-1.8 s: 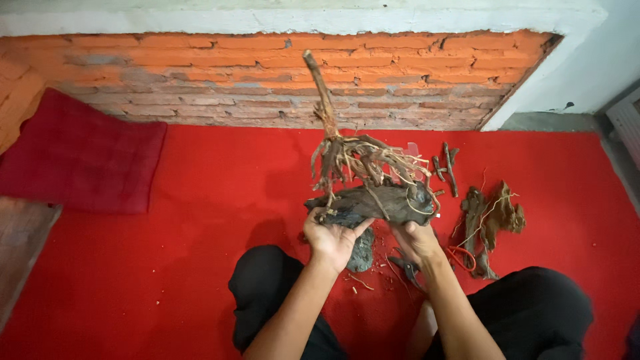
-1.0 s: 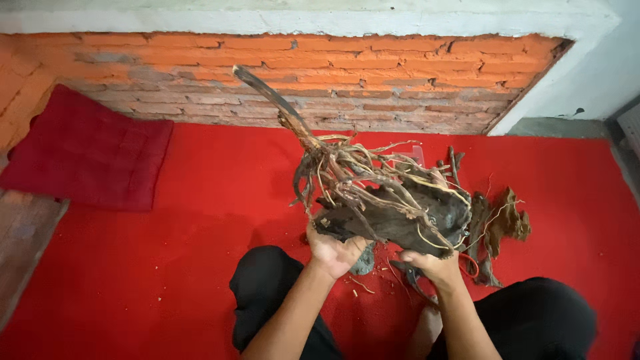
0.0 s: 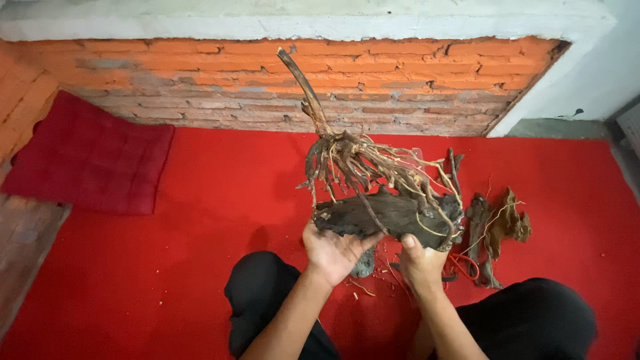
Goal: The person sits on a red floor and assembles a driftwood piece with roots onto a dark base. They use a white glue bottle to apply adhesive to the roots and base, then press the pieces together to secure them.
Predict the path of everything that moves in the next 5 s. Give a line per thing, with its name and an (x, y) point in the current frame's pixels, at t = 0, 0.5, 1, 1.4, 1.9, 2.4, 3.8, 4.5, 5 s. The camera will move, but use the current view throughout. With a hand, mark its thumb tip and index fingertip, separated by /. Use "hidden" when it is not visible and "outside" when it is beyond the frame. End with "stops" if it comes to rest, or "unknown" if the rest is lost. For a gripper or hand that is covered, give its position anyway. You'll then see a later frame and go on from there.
driftwood root sculpture on dark wood base: (378, 194) (393, 186) (356, 197) (346, 205) (339, 221) (353, 241) (362, 241) (341, 230) (330, 229)
left hand: (311, 217)/(353, 204) (356, 235)/(357, 208) (320, 211)/(320, 197) (303, 204)/(321, 194) (313, 197)/(321, 187) (344, 218)/(335, 213) (344, 214)/(337, 217) (323, 202)/(313, 206) (327, 216)/(307, 213)
right hand: (405, 241)/(433, 210) (423, 243)/(437, 204) (346, 263)/(369, 241) (343, 281)/(377, 249) (438, 272)/(429, 267) (447, 221)/(442, 209) (435, 222)/(416, 222) (467, 210)/(459, 192) (396, 243)/(416, 221)

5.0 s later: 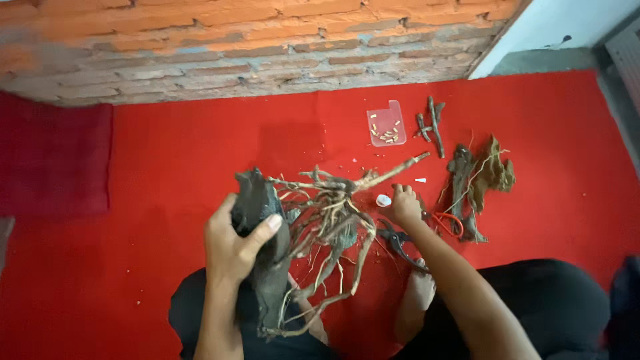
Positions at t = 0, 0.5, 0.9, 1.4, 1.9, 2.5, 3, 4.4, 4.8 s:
driftwood root sculpture on dark wood base: (288, 235) (300, 226) (301, 222) (308, 214) (315, 210) stops
left hand: (281, 222)/(259, 218) (314, 230)/(255, 219) (323, 227)/(260, 204) (331, 217)/(270, 195) (337, 215)/(277, 192) (339, 214)/(279, 194) (335, 214)/(279, 194) (339, 216)/(280, 192) (341, 216)/(280, 194)
right hand: (375, 215)/(394, 189) (386, 202)/(379, 197) (389, 200)/(391, 192) (388, 214)/(385, 195) (374, 220)/(381, 218) (381, 220)/(367, 195) (384, 216)/(374, 195) (383, 220)/(374, 196) (381, 220)/(391, 211)

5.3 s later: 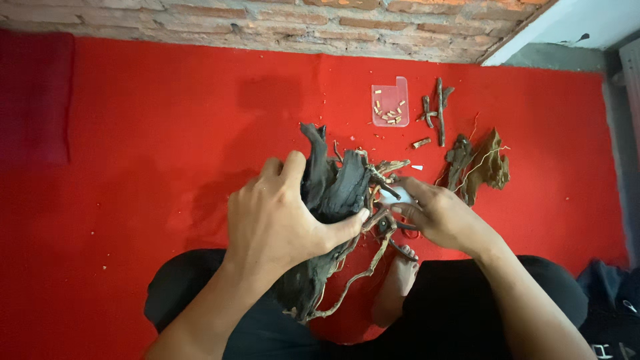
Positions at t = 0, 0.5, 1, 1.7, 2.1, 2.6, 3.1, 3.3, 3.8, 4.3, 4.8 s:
driftwood root sculpture on dark wood base: (340, 208) (339, 208) (337, 207) (326, 204) (324, 202) (323, 201) (322, 202) (322, 201) (321, 200) (299, 196) (287, 185)
small white glue bottle: (396, 196) (396, 198) (396, 198) (399, 208) (398, 210) (400, 211) (400, 211) (400, 209) (401, 205) (419, 191) (390, 183)
left hand: (364, 218)/(295, 186) (367, 220)/(295, 188) (361, 218)/(292, 185) (349, 206)/(293, 178) (347, 202)/(292, 181) (347, 201)/(292, 180) (346, 200)/(291, 168) (346, 201)/(292, 173) (346, 199)/(291, 172) (305, 168)/(283, 163) (280, 142)/(251, 154)
right hand: (398, 212)/(404, 207) (394, 212)/(396, 209) (394, 213)/(402, 213) (393, 217)/(389, 218) (393, 217)/(384, 212) (393, 217)/(389, 221) (391, 217)/(385, 221) (392, 216)/(390, 219) (402, 215)/(392, 207) (421, 203)/(422, 183) (390, 197)/(390, 180)

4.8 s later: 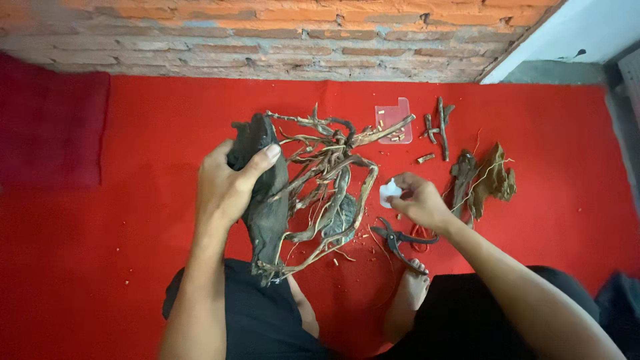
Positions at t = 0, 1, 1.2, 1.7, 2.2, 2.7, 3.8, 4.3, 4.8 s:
driftwood root sculpture on dark wood base: (290, 192) (304, 192) (305, 194) (302, 196) (314, 163) (342, 142) (433, 144) (440, 160) (397, 168)
small white glue bottle: (390, 194) (379, 204) (378, 204) (381, 204) (385, 216) stops
left hand: (283, 154)/(259, 166) (282, 194)/(268, 162) (281, 192)/(271, 164) (279, 182)/(267, 165) (276, 154)/(269, 148) (300, 168)/(275, 139) (403, 204)/(373, 155) (327, 189)/(335, 168) (367, 196)/(352, 178)
right hand: (390, 207)/(390, 191) (374, 213)/(379, 204) (373, 213)/(378, 206) (371, 214)/(382, 198) (379, 173)/(378, 164) (361, 248)/(347, 197) (481, 220)/(452, 158) (490, 230)/(454, 174) (429, 229)/(420, 182)

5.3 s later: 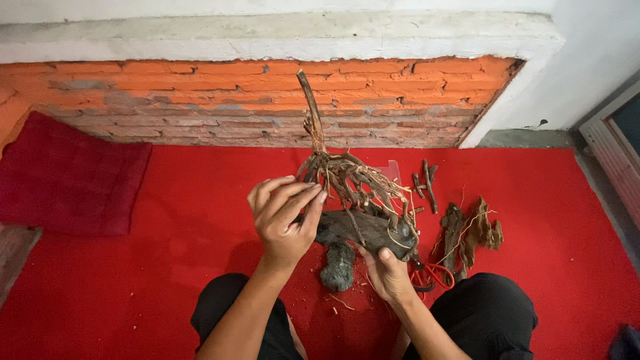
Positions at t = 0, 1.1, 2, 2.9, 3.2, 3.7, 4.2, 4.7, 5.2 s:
driftwood root sculpture on dark wood base: (358, 208) (360, 208) (361, 209) (371, 208) (379, 215) (376, 216) (380, 218) (367, 214) (370, 208)
left hand: (323, 195)/(321, 193) (324, 195)/(323, 194) (326, 198)/(323, 193) (333, 227)/(300, 165) (377, 248)/(333, 177) (382, 231)/(332, 181) (382, 233)/(332, 180) (378, 229)/(331, 180) (362, 234)/(311, 170)
right hand: (382, 255)/(382, 223) (381, 252)/(377, 220) (383, 252)/(386, 216) (410, 237)/(391, 213) (416, 239)/(388, 211) (405, 237)/(380, 210) (398, 235)/(379, 213) (389, 234)/(367, 202) (408, 240)/(382, 215)

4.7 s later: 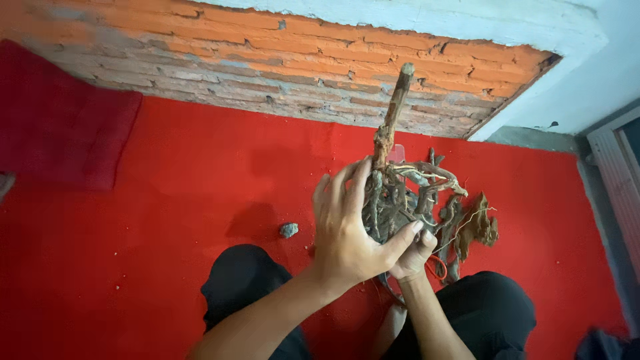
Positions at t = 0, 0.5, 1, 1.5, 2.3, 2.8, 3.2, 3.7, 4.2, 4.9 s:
driftwood root sculpture on dark wood base: (396, 207) (393, 199) (406, 182) (392, 195) (378, 195) (397, 201) (391, 202) (365, 190) (356, 190) (361, 192)
left hand: (415, 228)/(368, 166) (401, 233)/(348, 152) (321, 189)/(345, 192) (328, 192)/(367, 198) (319, 201)/(355, 201) (313, 201)/(373, 194) (335, 206)/(367, 206) (320, 215)/(334, 205) (315, 215)/(325, 201) (315, 216)/(327, 204)
right hand: (413, 229)/(389, 190) (433, 239)/(404, 207) (446, 226)/(423, 193) (424, 231)/(418, 208) (402, 232)/(403, 203) (449, 226)/(409, 196) (435, 225)/(403, 198) (441, 212)/(410, 216) (375, 227)/(410, 194) (378, 224)/(403, 197)

